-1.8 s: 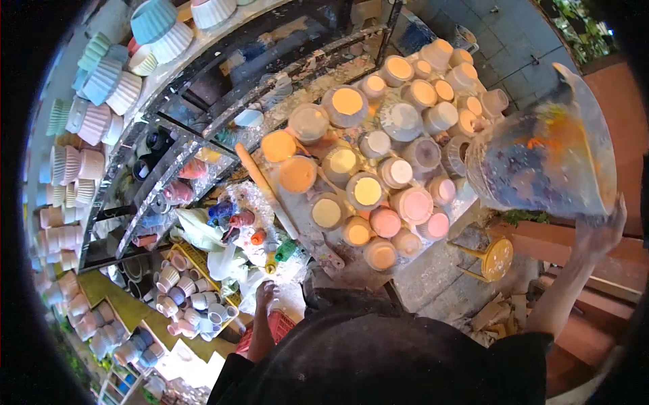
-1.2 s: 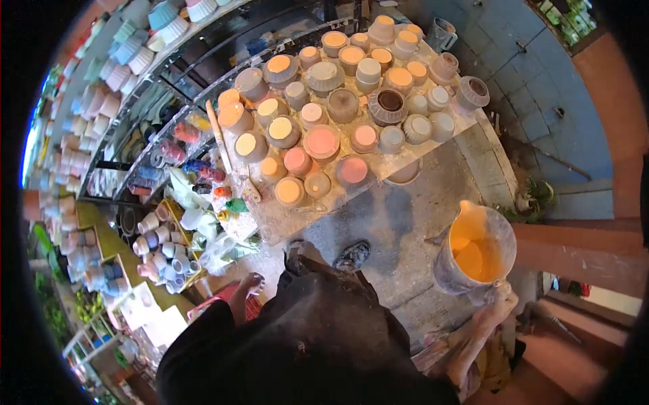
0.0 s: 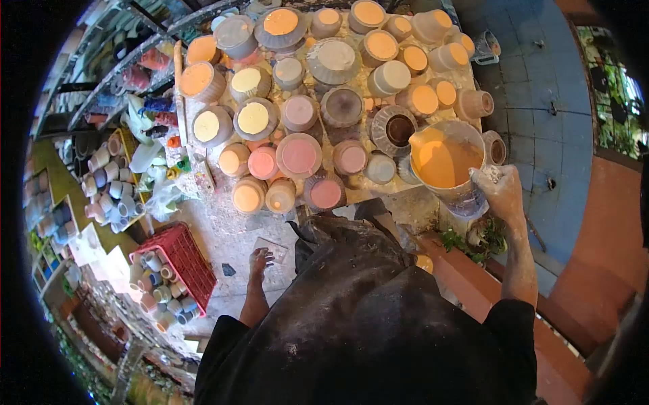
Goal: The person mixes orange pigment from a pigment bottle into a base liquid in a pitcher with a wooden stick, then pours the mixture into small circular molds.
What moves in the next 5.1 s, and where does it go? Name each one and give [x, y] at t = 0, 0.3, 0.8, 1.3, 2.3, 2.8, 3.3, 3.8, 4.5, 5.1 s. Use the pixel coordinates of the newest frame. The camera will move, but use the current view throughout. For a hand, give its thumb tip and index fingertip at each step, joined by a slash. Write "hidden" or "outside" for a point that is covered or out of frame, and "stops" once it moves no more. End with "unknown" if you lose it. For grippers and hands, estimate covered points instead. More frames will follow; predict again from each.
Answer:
clear plastic pitcher: [450, 165] [445, 161] [452, 157] [454, 153] [453, 152] [452, 150] [452, 148] [454, 148] [550, 157] [536, 113]
left hand: [266, 249]/[268, 249] [275, 250]/[277, 249] [278, 250]/[280, 249] [279, 251]/[282, 249] [280, 250]/[283, 248] [281, 250]/[284, 249] [280, 250]/[283, 249] [280, 250]/[284, 249] [301, 246]/[302, 246] [386, 256]/[385, 254]
right hand: [476, 174]/[479, 182] [470, 168]/[475, 177] [473, 161]/[483, 171] [474, 156]/[489, 162] [473, 154]/[487, 149] [474, 150]/[483, 155] [472, 151]/[484, 148] [477, 150]/[485, 151] [595, 176]/[593, 179] [552, 117]/[556, 118]

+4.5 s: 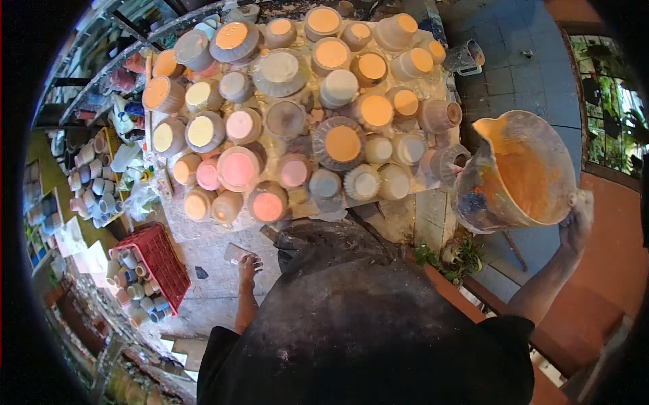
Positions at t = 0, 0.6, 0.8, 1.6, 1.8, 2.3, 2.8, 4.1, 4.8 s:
clear plastic pitcher: [515, 174] [508, 123] [506, 122] [506, 125] [506, 124] [504, 123] stops
left hand: [252, 256]/[255, 255] [342, 272]/[342, 270] [362, 272]/[361, 268] [372, 270]/[371, 266] [372, 269]/[372, 267] [370, 269]/[370, 266] stops
right hand: [573, 198]/[571, 200] [527, 128]/[533, 129] [522, 126]/[528, 123] [517, 124]/[524, 120] [518, 122]/[525, 119] [515, 120]/[523, 116] [514, 117]/[521, 108] [513, 119]/[521, 112] [511, 119]/[518, 115]

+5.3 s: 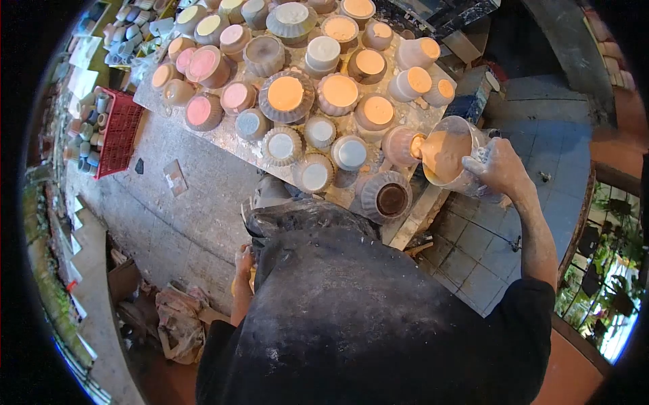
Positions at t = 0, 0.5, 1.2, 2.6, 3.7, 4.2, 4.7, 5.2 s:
clear plastic pitcher: [459, 156] [461, 156] [460, 153] [444, 240] [444, 242] [440, 242] [439, 244] [435, 267]
left hand: [251, 247]/[254, 245] [247, 244]/[250, 242] [248, 244]/[249, 242] [429, 150]/[422, 117] [427, 153]/[423, 120] [432, 143]/[424, 114] [430, 149]/[422, 120] [449, 158]/[446, 139]
right hand: [472, 160]/[488, 165] [470, 160]/[487, 159] [470, 154]/[485, 157] [451, 267]/[449, 273] [450, 267]/[446, 273] [446, 268]/[444, 270] [445, 269]/[443, 273] [436, 301]/[438, 301]

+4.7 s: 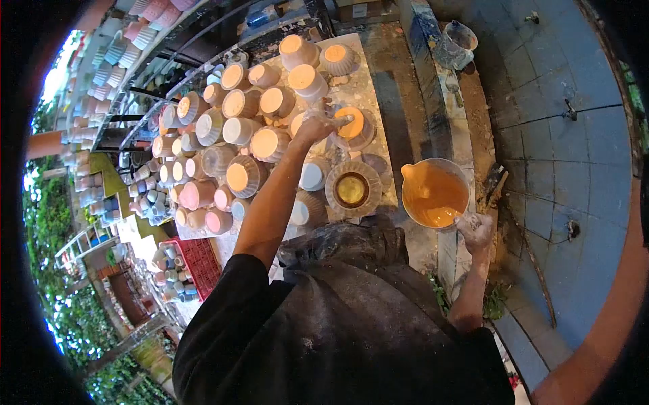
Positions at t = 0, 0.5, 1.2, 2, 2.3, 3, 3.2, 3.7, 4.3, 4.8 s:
clear plastic pitcher: [435, 193] [452, 220] [467, 272] [505, 121] [512, 127] [556, 130] [560, 124] [557, 133] [563, 131] [568, 125]
left hand: [349, 119]/[329, 102] [318, 130]/[306, 117] [435, 280]/[454, 276] [482, 121]/[488, 134] [497, 128]/[501, 138] [552, 132]/[547, 143] [538, 111]/[536, 122] [558, 112]/[561, 117] [553, 105]/[551, 108] [549, 122]/[543, 119]
right hand: [458, 217]/[466, 220] [474, 258]/[483, 256] [500, 298]/[496, 270] [560, 93]/[567, 101] [568, 100]/[570, 103] [567, 134]/[562, 139] [567, 131]/[561, 135] [558, 138]/[552, 144] [565, 135]/[558, 141] [562, 126]/[557, 129]

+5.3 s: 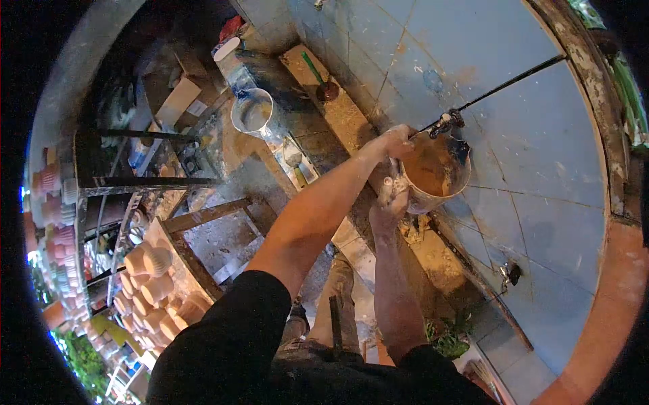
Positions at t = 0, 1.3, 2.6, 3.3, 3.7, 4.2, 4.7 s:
clear plastic pitcher: [433, 169] [296, 319] outside outside outside outside outside
left hand: [410, 147]/[413, 144] [327, 295]/[330, 283] outside outside outside outside outside
right hand: [390, 179]/[392, 179] [327, 363]/[337, 351] outside outside outside outside outside

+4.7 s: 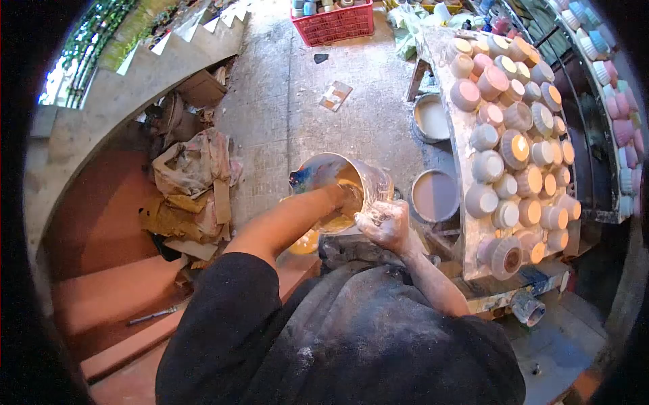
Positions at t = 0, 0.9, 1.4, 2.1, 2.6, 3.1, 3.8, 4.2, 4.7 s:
clear plastic pitcher: [341, 190] [403, 73] [423, 116] [420, 123] [417, 131] [431, 293] [448, 380] [467, 381] [468, 382]
left hand: [346, 199]/[356, 192] [413, 104]/[412, 108] [360, 71]/[359, 76] [288, 110]/[288, 111] [361, 73]/[353, 78] [456, 239]/[453, 237] [522, 349]/[514, 346] [513, 358]/[503, 357] [478, 386]/[475, 389]
right hand: [361, 217]/[372, 221] [399, 86]/[398, 93] [426, 104]/[427, 109] [427, 106]/[429, 111] [415, 141]/[406, 147] [410, 315]/[397, 317] [447, 391]/[441, 385] [464, 382]/[457, 381] [462, 384]/[455, 380]

